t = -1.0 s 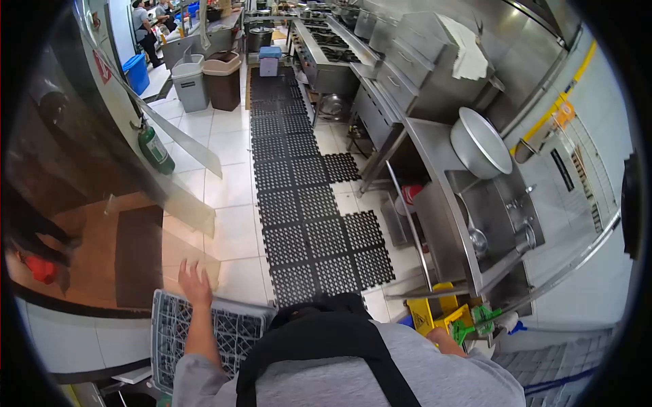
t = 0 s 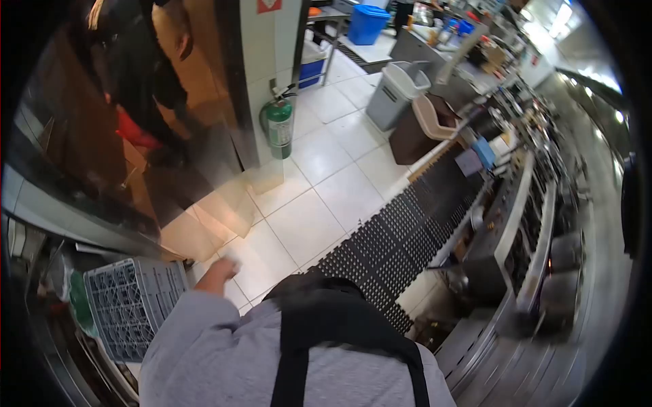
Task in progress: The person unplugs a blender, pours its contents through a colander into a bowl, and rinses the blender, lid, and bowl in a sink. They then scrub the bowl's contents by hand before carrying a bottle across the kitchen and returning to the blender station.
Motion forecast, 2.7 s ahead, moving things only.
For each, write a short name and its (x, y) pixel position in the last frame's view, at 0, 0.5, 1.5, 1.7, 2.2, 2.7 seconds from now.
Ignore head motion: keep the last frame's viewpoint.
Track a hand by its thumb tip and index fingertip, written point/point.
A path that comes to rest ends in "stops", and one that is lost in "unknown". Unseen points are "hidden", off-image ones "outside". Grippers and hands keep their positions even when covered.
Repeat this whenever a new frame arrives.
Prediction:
left hand: (236, 271)/(236, 270) (308, 175)/(307, 172) (341, 43)/(342, 43) (336, 52)/(336, 53) (334, 2)/(333, 1) outside
right hand: (387, 342)/(387, 340) (438, 241)/(438, 242) (423, 115)/(423, 118) (407, 76)/(407, 78) (370, 23)/(369, 23) (370, 24)/(369, 24)

